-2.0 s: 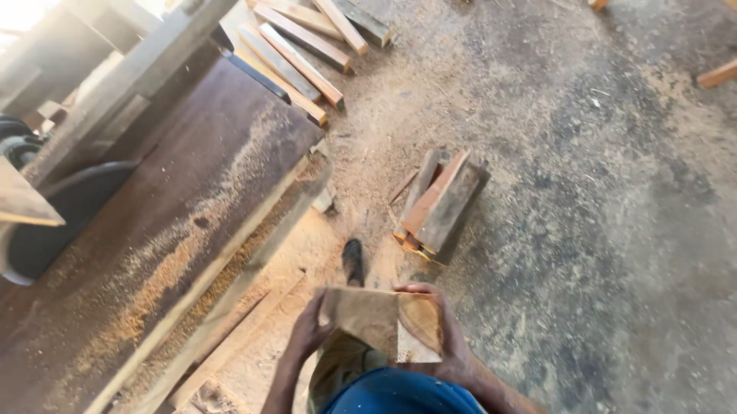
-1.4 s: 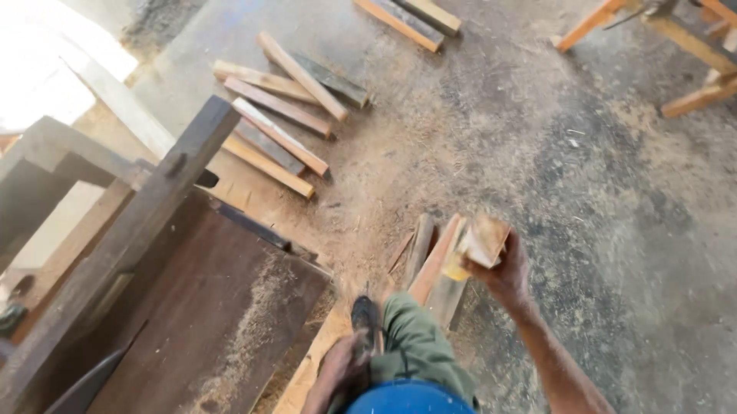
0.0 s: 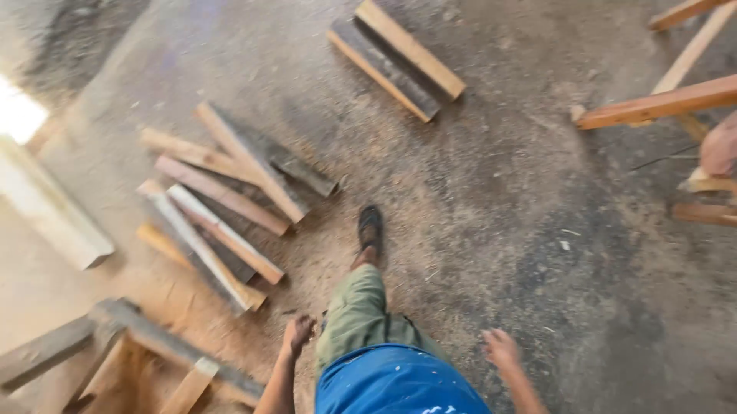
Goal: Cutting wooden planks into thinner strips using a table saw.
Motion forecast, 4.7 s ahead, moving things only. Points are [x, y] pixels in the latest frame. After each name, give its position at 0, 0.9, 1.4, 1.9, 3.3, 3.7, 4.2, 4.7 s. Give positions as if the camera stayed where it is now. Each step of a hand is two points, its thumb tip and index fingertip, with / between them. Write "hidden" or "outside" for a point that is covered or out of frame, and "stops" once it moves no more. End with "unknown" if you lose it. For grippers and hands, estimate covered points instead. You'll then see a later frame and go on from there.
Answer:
weathered dark-faced plank with pale sides: [383, 71] [383, 71] [383, 71] [434, 59] [335, 304] [305, 370] outside outside
left hand: [318, 313]/[318, 318] [434, 228]/[422, 237] unknown
right hand: [484, 330]/[493, 327] [503, 110]/[503, 103] [455, 92]/[466, 54] [446, 59]/[444, 70] [407, 214]/[409, 217] [366, 292]/[337, 299] outside outside

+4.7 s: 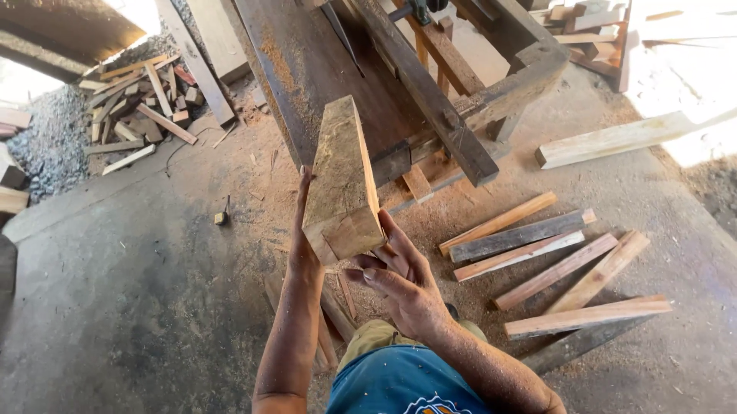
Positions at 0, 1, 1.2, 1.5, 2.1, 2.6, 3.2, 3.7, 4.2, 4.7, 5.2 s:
weathered dark-faced plank with pale sides: [343, 178] [341, 154] [343, 148] [344, 143] [414, 192] [443, 195] [438, 164] [430, 150] [426, 140] [425, 134] [424, 134]
left hand: [299, 180]/[319, 173] [295, 177]/[321, 164] [289, 172]/[321, 147] [310, 167]/[336, 153] [428, 227]/[402, 204] [423, 167]/[398, 163] [422, 131]/[391, 135] [417, 121]/[386, 125] [412, 112]/[381, 118] [409, 107]/[381, 112] [408, 104]/[380, 110]
right hand: [372, 270]/[379, 214] [365, 245]/[363, 195] [362, 230]/[364, 173] [366, 216]/[367, 163] [478, 275]/[471, 270] [494, 296]/[493, 293] [485, 257]/[485, 260] [477, 240]/[482, 248] [471, 232]/[479, 242] [469, 218]/[479, 226] [471, 215]/[475, 220]

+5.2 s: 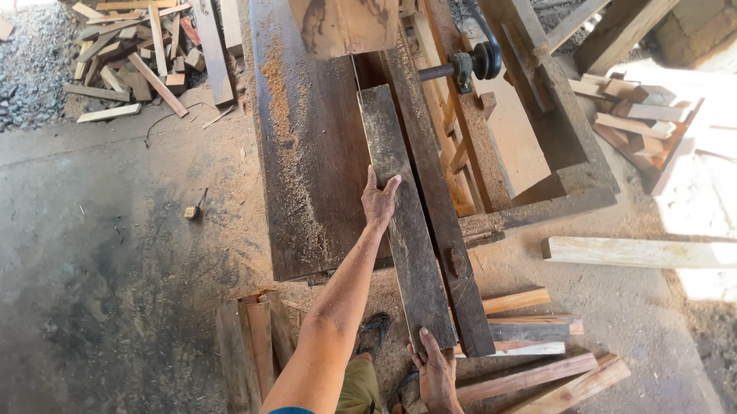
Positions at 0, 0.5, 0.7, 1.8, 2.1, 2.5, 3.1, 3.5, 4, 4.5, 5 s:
weathered dark-faced plank with pale sides: [405, 216] [408, 212] [410, 212] [408, 205] [407, 202] [406, 195] [403, 182] [399, 171] [395, 157] [392, 147] [391, 143]
left hand: [398, 178]/[367, 167] [401, 171]/[371, 161] [402, 169]/[373, 160] [427, 255]/[405, 242] [426, 252]/[404, 241] [424, 245]/[403, 235] [421, 230]/[400, 221] [418, 217]/[398, 209] [422, 238]/[405, 226] [418, 225]/[401, 215] [415, 216]/[399, 207]
right hand: [427, 333]/[430, 329] [430, 326]/[429, 329] [432, 325]/[429, 325] [445, 330]/[440, 292] [443, 328]/[438, 290] [441, 320]/[437, 282] [437, 302]/[433, 266] [434, 283]/[430, 249] [442, 261]/[429, 235] [446, 251]/[426, 223] [445, 243]/[424, 216]

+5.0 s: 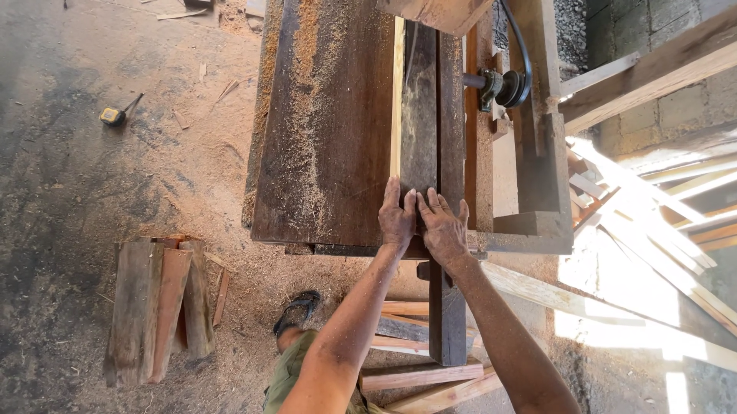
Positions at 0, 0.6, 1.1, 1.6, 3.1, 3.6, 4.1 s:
weathered dark-faced plank with pale sides: [416, 103] [412, 91] [413, 85] [414, 86] [421, 90] stops
left hand: [412, 191]/[395, 174] [409, 173]/[392, 159] [410, 169]/[392, 154] [411, 164]/[393, 149] [411, 179]/[401, 155] [412, 172]/[403, 149] [413, 168]/[404, 146]
right hand: [428, 227]/[419, 194] [431, 208]/[418, 176] [430, 204]/[418, 172] [429, 201]/[419, 167] [425, 188]/[420, 152] [429, 184]/[423, 148] [428, 180]/[424, 143]

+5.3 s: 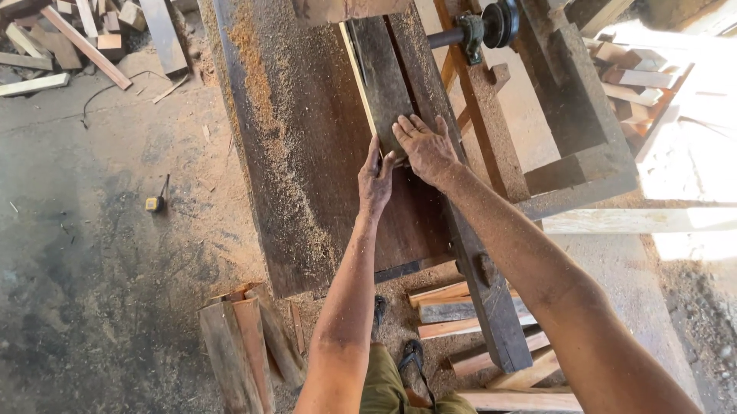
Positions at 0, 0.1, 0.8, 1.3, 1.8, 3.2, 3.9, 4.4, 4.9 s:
weathered dark-faced plank with pale sides: [375, 75] [376, 74] [381, 96] [378, 95] [384, 99] [382, 72] [377, 60] [373, 46] [364, 26]
left hand: [393, 154]/[377, 132] [393, 154]/[377, 133] [284, 215]/[281, 211] [279, 233]/[271, 245] [282, 229]/[270, 241] [283, 223]/[270, 236] [281, 218]/[270, 232] [281, 217]/[272, 228] [280, 202]/[281, 214]
right hand: [413, 152]/[396, 123] [414, 152]/[397, 123] [409, 157]/[393, 124] [409, 153]/[392, 122] [408, 145]/[393, 112] [407, 126]/[392, 91] [403, 115]/[389, 80] [394, 103]/[386, 69] [387, 86]/[378, 53]

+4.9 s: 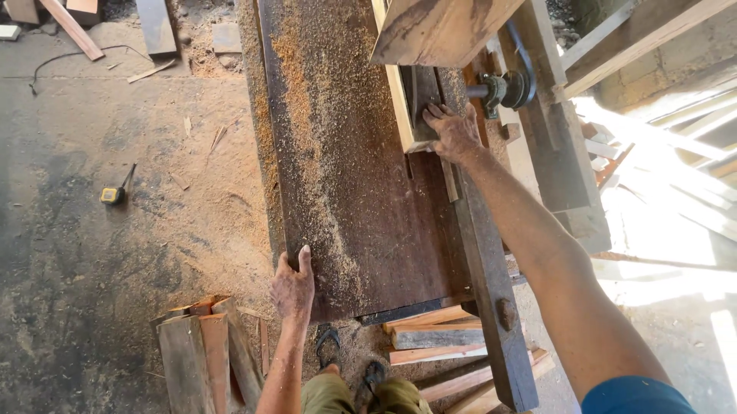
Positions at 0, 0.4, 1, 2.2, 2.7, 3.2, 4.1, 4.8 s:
weathered dark-faced plank with pale sides: [415, 83] [417, 84] outside outside outside outside outside outside
thin pale wood strip: hidden hidden [382, 39] [382, 39] [375, 8] [339, 23] outside hidden
right hand: [426, 147]/[424, 114] [418, 141]/[425, 108] [442, 101]/[456, 62] [253, 210]/[260, 197] [355, 79]/[383, 72] [320, 129]/[353, 122] [237, 28]/[261, 30] [255, 20]/[271, 26]

